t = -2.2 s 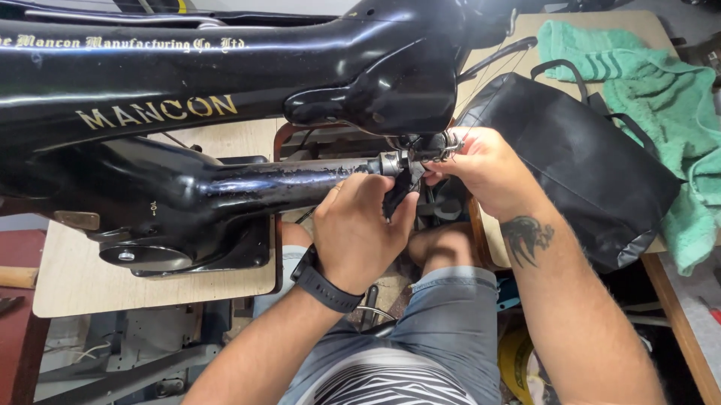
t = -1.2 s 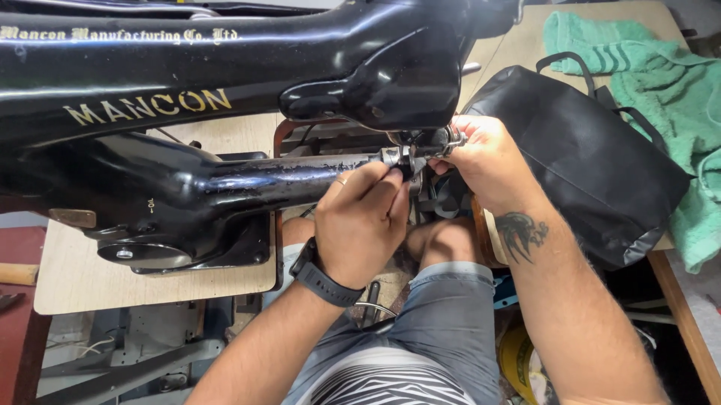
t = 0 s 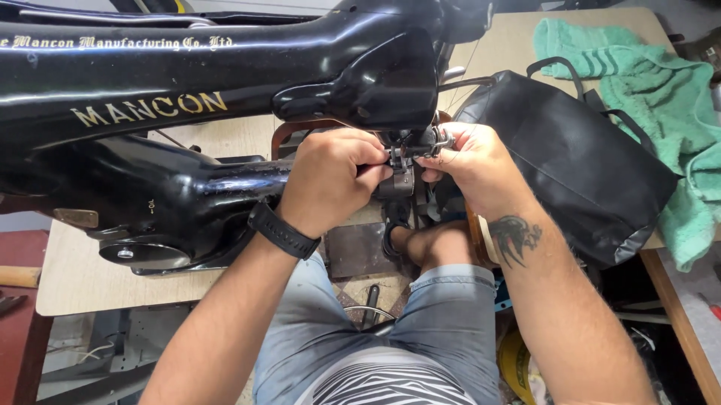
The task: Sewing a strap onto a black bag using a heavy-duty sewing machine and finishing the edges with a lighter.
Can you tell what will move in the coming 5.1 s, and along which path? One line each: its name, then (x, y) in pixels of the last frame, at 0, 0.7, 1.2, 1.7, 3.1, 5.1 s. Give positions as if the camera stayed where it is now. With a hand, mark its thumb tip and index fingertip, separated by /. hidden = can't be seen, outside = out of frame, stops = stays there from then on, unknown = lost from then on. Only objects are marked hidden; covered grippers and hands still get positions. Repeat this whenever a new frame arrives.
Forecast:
black strap with plastic buckle: (402, 161) (405, 180) (409, 173) (406, 158) (417, 161) hidden
left hand: (386, 164)/(389, 165) (404, 194)/(394, 186) (376, 158)/(383, 139) (381, 166)/(383, 167) (392, 159)/(392, 161) (104, 171)/(102, 169)
right hand: (414, 155)/(418, 155) (426, 208)/(415, 204) (432, 174)/(429, 166) (424, 160)/(433, 163) (439, 162)/(436, 153) unknown

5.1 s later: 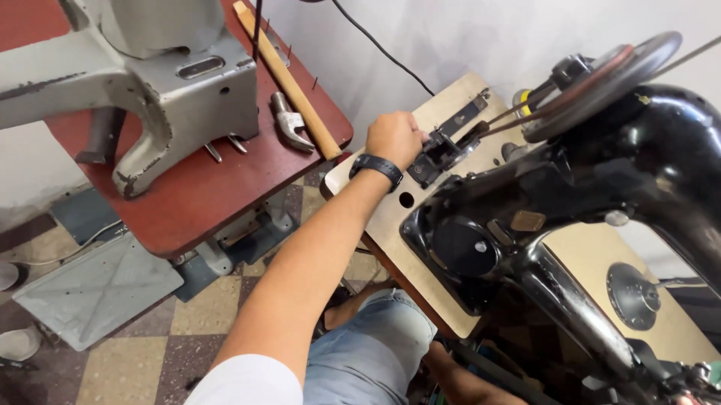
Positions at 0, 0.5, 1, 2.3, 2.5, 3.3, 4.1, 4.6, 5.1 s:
black strap with plastic buckle: hidden (652, 392) (637, 396) (649, 381) (651, 381) (634, 382) (642, 397) (646, 389) (640, 385)
left hand: (423, 137)/(418, 133) (449, 168)/(456, 162) outside (656, 358)/(651, 367) (655, 359)/(650, 367) outside outside/(644, 398) (628, 390)/(634, 376) (630, 383)/(632, 379)

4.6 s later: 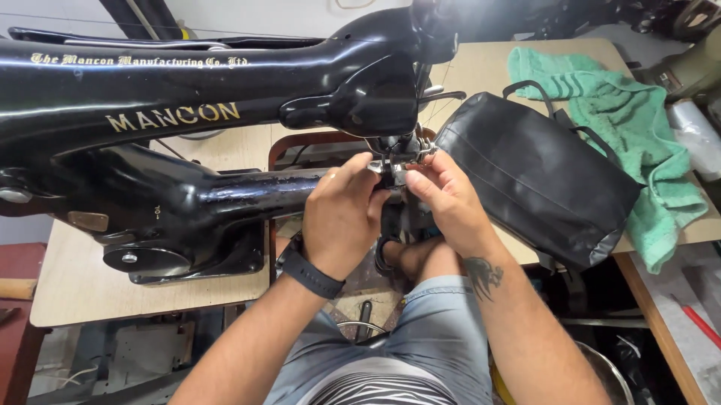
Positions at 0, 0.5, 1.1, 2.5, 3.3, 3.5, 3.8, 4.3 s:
black strap with plastic buckle: (393, 178) (395, 175) (394, 175) (420, 157) (399, 167) stops
left hand: (384, 193)/(373, 181) (382, 185)/(369, 187) (374, 179)/(367, 193) (379, 171)/(384, 173) (384, 174)/(382, 168) (382, 174)/(382, 168) (378, 170)/(382, 167) (378, 165)/(384, 160)
right hand: (405, 172)/(400, 161) (408, 177)/(408, 173) (411, 174)/(411, 174) (442, 144)/(442, 143) (420, 162)/(425, 168) (418, 164)/(422, 169) (413, 163)/(415, 165) (412, 163)/(413, 163)

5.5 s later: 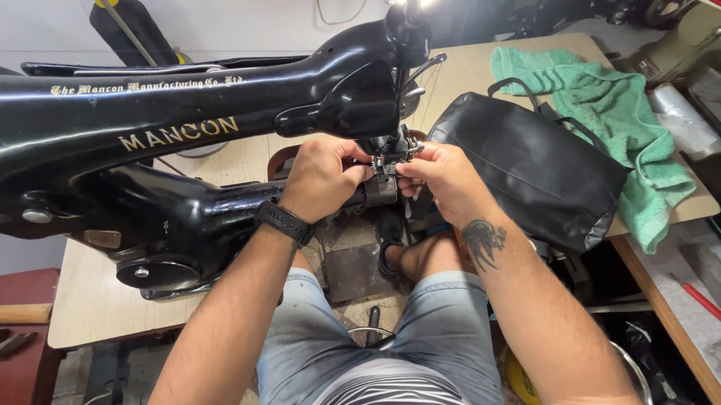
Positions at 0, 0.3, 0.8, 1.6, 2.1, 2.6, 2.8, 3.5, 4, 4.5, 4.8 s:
black strap with plastic buckle: (385, 168) (382, 167) (414, 204) (416, 202) (430, 221) (385, 220) (373, 220) (399, 223) (412, 225) (405, 227) (403, 227)
small metal thread snips: hidden hidden hidden hidden hidden hidden hidden (593, 211) (606, 223) (449, 213) (428, 226)
left hand: (366, 168)/(371, 158) (366, 168)/(366, 161) (408, 223)/(400, 195) (409, 202)/(403, 200) (402, 232)/(406, 227) (381, 233)/(386, 207) (373, 233)/(386, 212) (386, 231)/(392, 216) (393, 229)/(410, 210) (390, 231)/(416, 213) (389, 230)/(399, 221)
right hand: (398, 168)/(398, 167) (396, 169)/(397, 167) (420, 208)/(422, 200) (434, 244)/(409, 187) (461, 258)/(457, 210) (715, 356)/(719, 349) outside (616, 190)/(621, 183) (605, 250)/(600, 232) (467, 207)/(443, 198) (444, 225)/(437, 214)

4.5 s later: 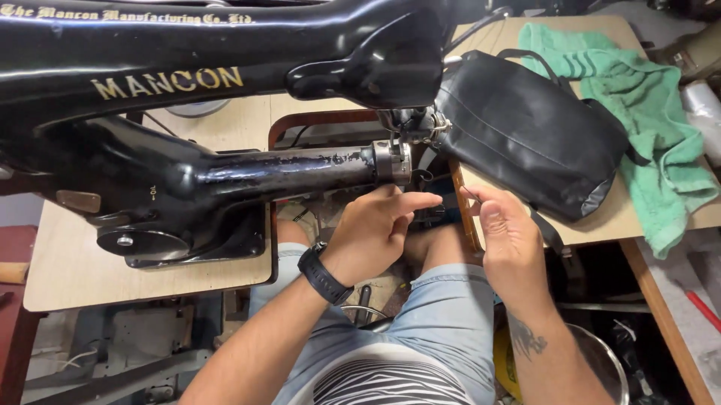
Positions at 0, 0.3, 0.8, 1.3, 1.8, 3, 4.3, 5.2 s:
black strap with plastic buckle: (419, 214) (418, 213) (409, 210) (416, 207) (417, 201) (433, 277) (435, 280) (414, 270)
small metal thread snips: (473, 204) (447, 216) (445, 215) (434, 213) (438, 212) (524, 267) (474, 274) (442, 272)
left hand: (402, 217)/(433, 200) (402, 216)/(414, 207) (399, 221)/(388, 197) (414, 218)/(410, 195) (413, 215)/(410, 189) (420, 283)/(416, 242) (431, 285)/(411, 248) (407, 252)/(412, 260)
right hand: (493, 199)/(464, 186) (464, 215)/(455, 203) (448, 220)/(456, 208) (429, 219)/(443, 207) (451, 212)/(456, 208) (495, 250)/(485, 251) (436, 276)/(433, 270) (452, 276)/(446, 273)

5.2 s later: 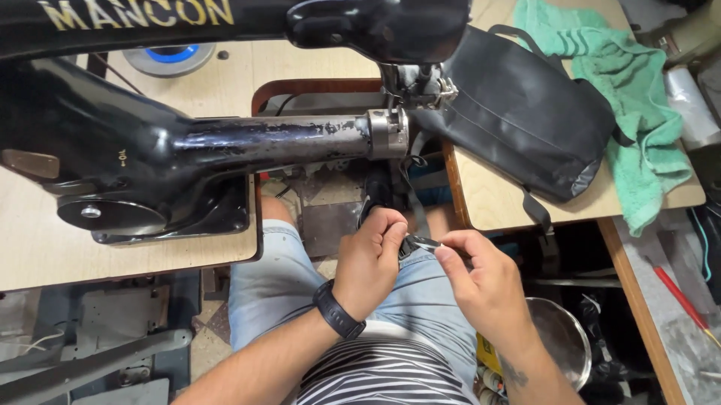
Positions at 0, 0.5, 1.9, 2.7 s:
small metal thread snips: (434, 245) (424, 248) (476, 245) (439, 248)
left hand: (398, 225)/(402, 234) (403, 234)/(407, 233) (421, 242)/(426, 217) (414, 224)/(417, 234)
right hand: (443, 250)/(437, 247) (423, 250)/(429, 253) (449, 232)/(442, 227) (444, 250)/(447, 250)

